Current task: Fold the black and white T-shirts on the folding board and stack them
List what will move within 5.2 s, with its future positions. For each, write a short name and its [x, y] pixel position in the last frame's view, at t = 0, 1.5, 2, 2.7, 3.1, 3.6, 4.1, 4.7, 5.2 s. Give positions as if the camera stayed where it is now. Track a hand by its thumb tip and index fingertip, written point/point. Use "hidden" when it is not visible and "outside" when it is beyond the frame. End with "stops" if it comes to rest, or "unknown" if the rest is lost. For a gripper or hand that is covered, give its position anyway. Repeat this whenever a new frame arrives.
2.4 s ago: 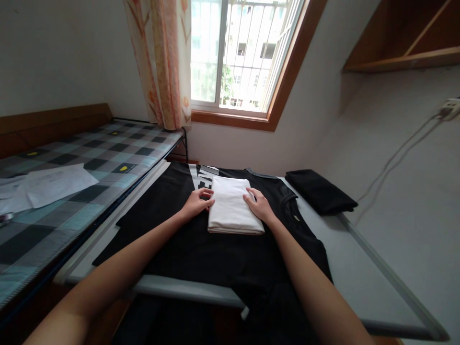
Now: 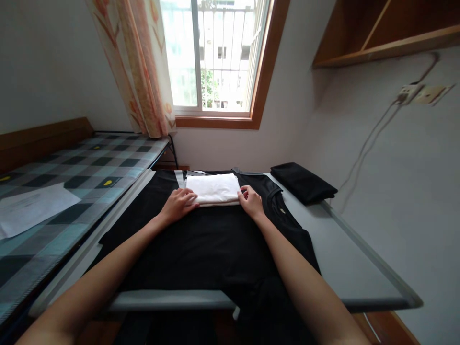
folded white T-shirt: [213, 189] [212, 190] [212, 190] [211, 188] [211, 187] [209, 188] [209, 191] [217, 181] [311, 135]
left hand: [198, 205]/[199, 198] [191, 205]/[192, 205] [194, 208]/[198, 201] [198, 206]/[203, 202] [198, 205]/[204, 201] [194, 202]/[202, 198] [186, 205]/[195, 201] [183, 199]/[187, 188] [192, 203]/[196, 199]
right hand: [239, 192]/[239, 191] [240, 198]/[238, 199] [240, 199]/[237, 194] [212, 209]/[207, 199] [214, 204]/[206, 196] [221, 201]/[208, 191] [229, 203]/[217, 194] [235, 180]/[227, 173] [305, 132]/[297, 131]

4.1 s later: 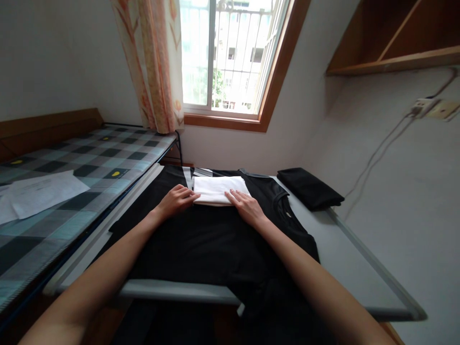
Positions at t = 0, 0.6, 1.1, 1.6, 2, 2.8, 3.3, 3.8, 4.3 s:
folded white T-shirt: [219, 189] [229, 179] [325, 142] [308, 180] [308, 180] [335, 175] [322, 158] [310, 178] [310, 181]
left hand: [194, 201]/[202, 198] [192, 195]/[196, 185] [199, 200]/[203, 196] [200, 203]/[203, 201] stops
right hand: [236, 202]/[224, 193] [244, 180]/[237, 173] [318, 138]/[310, 137] [289, 184]/[290, 178] [297, 187]/[292, 176] [343, 151]/[339, 158] [316, 168]/[312, 157] [300, 181]/[298, 175] [262, 183]/[263, 179]

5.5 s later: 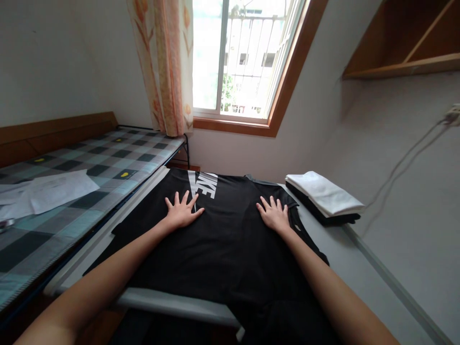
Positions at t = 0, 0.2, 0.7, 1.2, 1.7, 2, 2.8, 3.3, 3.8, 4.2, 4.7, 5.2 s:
black Nike T-shirt: [224, 241] [224, 236] [222, 222] [222, 222] [222, 222] [223, 221] [220, 211] [220, 207] stops
right hand: [257, 204]/[262, 197] [256, 201]/[259, 194] [250, 198]/[252, 194] [261, 208]/[263, 200] [267, 213]/[266, 203] [270, 224]/[272, 208] [258, 212]/[262, 205] [263, 208]/[265, 201] [269, 206]/[267, 208] [262, 210]/[265, 205] stops

